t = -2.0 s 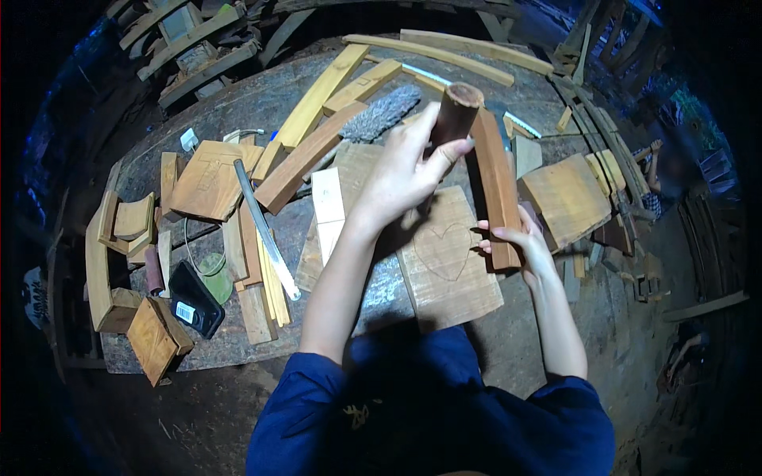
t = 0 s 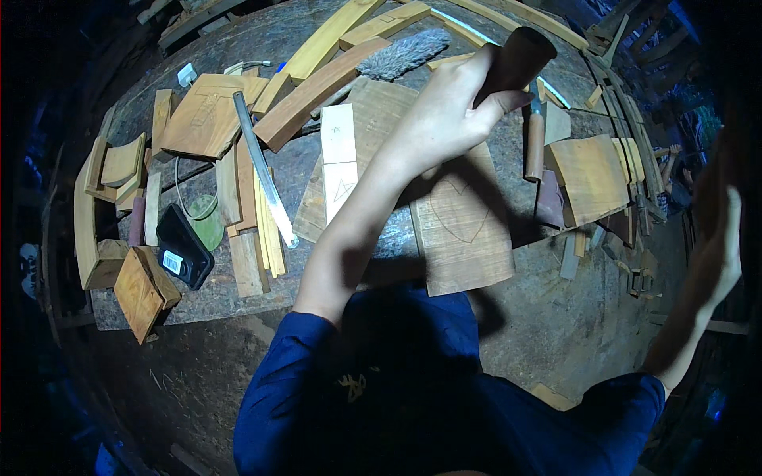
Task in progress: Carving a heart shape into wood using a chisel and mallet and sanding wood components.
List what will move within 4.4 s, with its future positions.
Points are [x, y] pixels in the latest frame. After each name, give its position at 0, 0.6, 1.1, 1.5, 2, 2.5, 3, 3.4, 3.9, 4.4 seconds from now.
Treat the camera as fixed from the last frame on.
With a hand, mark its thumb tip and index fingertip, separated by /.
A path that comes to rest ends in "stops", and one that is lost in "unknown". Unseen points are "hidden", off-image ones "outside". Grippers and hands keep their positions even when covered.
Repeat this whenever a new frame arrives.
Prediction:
wooden-handled chisel: [500, 86] [499, 74] [485, 84] [485, 81] [483, 83] [482, 80] [483, 80] [488, 82] [483, 80] [484, 78]
long reddish wooden stick (mallet): [712, 190] [595, 81] [644, 40] [566, 47] [576, 42] [634, 24] [675, 51] [637, 32] [690, 65] [661, 60]
left hand: [522, 98]/[502, 79] [504, 99]/[495, 82] [503, 108]/[482, 96] [499, 102]/[487, 91] [492, 104]/[484, 86] [495, 101]/[479, 93] [496, 101]/[483, 89] [499, 109]/[485, 88] [496, 108]/[483, 89] [494, 107]/[474, 91]

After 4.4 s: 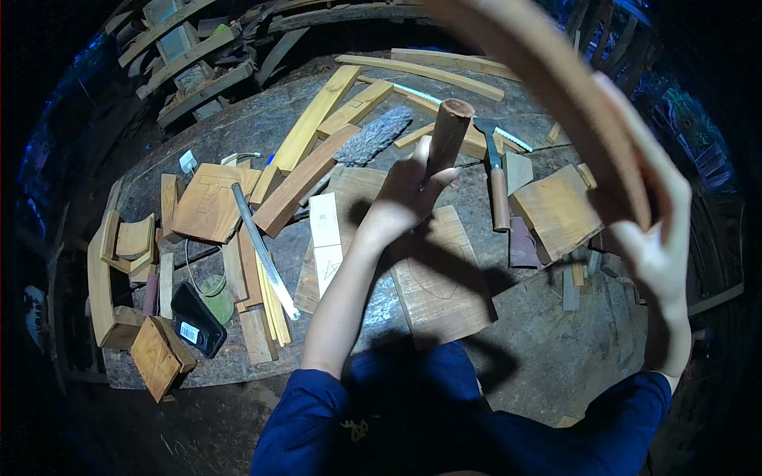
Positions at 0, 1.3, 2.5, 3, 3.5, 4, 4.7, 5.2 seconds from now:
wooden-handled chisel: [443, 149] [452, 149] [443, 157] [473, 175] [521, 218] [477, 184] [441, 169] [442, 166]
long reddish wooden stick (mallet): [566, 89] [496, 111] [479, 208] [458, 238] stops
left hand: [454, 174]/[438, 162] [444, 183]/[433, 172] [462, 181]/[454, 140] [489, 197]/[485, 159] [454, 335]/[444, 293] [456, 345]/[451, 298] [455, 347]/[449, 297] unknown
right hand: [614, 223]/[599, 96] [598, 231]/[557, 132] [496, 256]/[511, 220] [467, 227]/[487, 175] [544, 181]/[529, 177] [467, 171]/[465, 151] [451, 107]/[452, 122] [437, 108]/[441, 120]

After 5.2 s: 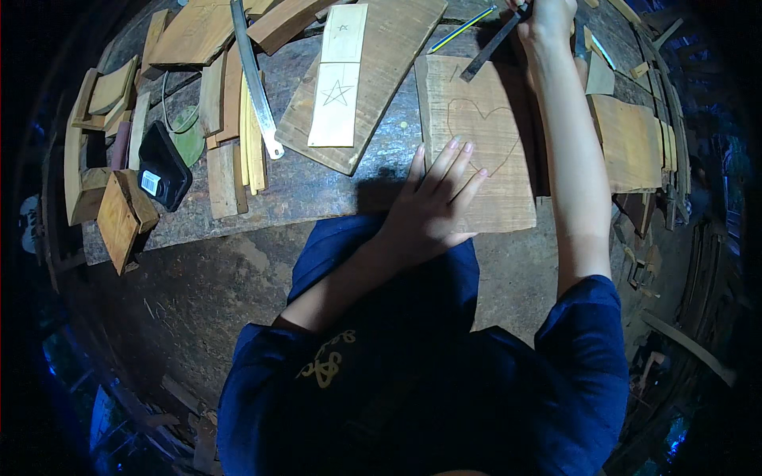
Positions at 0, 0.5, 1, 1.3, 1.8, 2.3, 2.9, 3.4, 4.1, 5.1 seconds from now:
wooden-handled chisel: [518, 20] [515, 19] [513, 22] [512, 23] [517, 28] [551, 53] [549, 64] [549, 66] [552, 63] [476, 36]
wooden board with heart outline: [479, 142] [479, 142] [479, 142] [479, 142] [465, 143] [436, 146] stops
right hand: outside outside outside outside outside [580, 14]/[580, 27] [585, 30]/[584, 43] [589, 35]/[588, 48] [592, 33]/[587, 39] [492, 188]/[488, 204]

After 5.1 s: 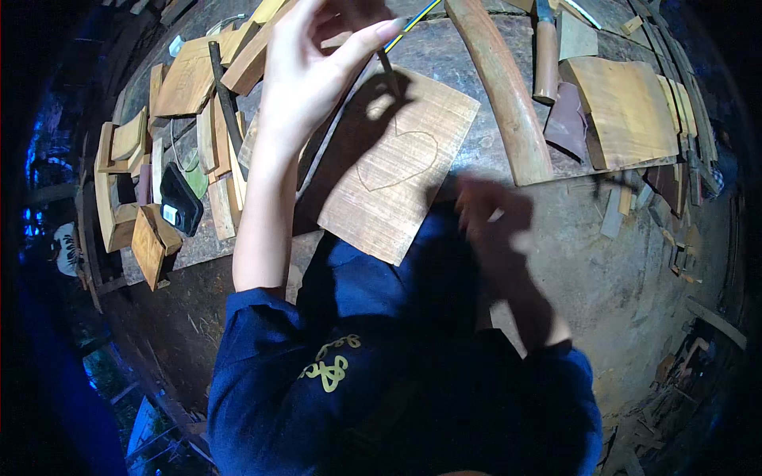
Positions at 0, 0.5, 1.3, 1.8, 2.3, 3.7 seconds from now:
wooden-handled chisel: [375, 36] [369, 40] [369, 57] [392, 74] [397, 76] [400, 69]
left hand: [389, 26]/outside [387, 55]/[374, 17] [369, 57]/[344, 11] [391, 58]/[371, 9] [398, 67]/[376, 13] [417, 71]/[401, 18]
right hand: [453, 183]/[458, 201] [379, 246]/[379, 260] [371, 245]/[370, 260] [370, 245]/[371, 260] unknown

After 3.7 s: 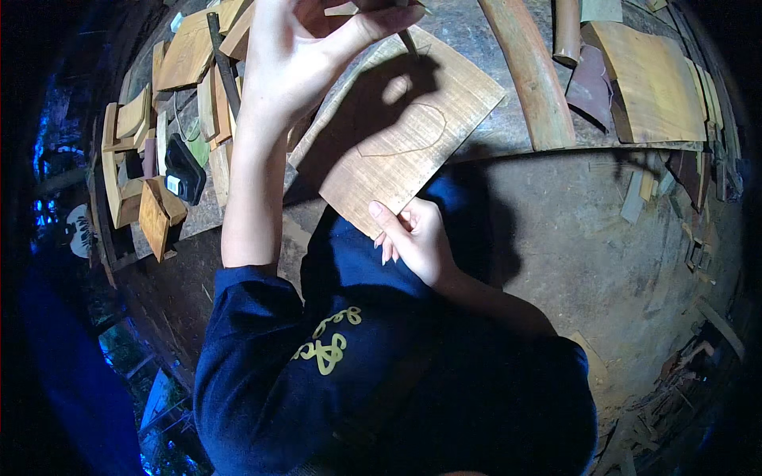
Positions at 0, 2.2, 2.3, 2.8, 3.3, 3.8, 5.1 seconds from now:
wooden-handled chisel: [393, 14] [276, 25] [275, 26] [354, 17] outside outside outside
long reddish wooden stick (mallet): [530, 65] [530, 65] [530, 65] [530, 65] [530, 65] [515, 33] hidden
left hand: [411, 15]/outside outside outside outside outside outside outside

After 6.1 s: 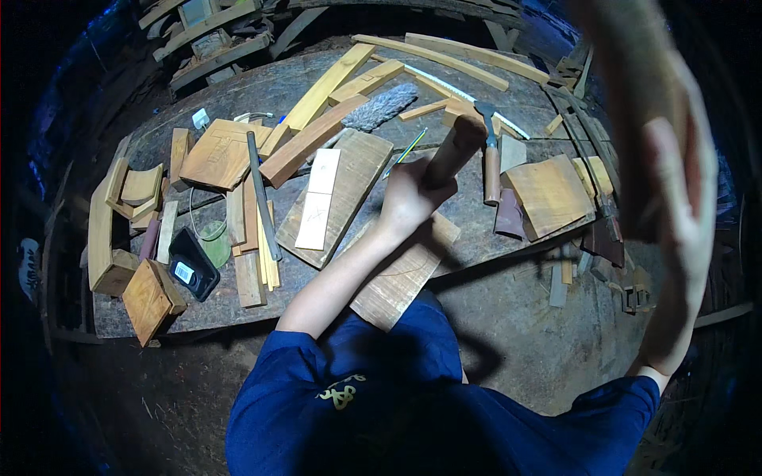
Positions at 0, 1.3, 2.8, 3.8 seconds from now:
wooden-handled chisel: [448, 161] [430, 164] [437, 163] [369, 179]
long reddish wooden stick (mallet): [637, 101] [565, 106] [624, 134] [592, 215]
left hand: [450, 188]/[439, 177] [445, 177]/[436, 174] [454, 178]/[441, 179] [405, 172]/[395, 177]
right hand: [653, 127]/[651, 65] [587, 179]/[595, 141] [653, 147]/[651, 108] [605, 257]/[604, 255]

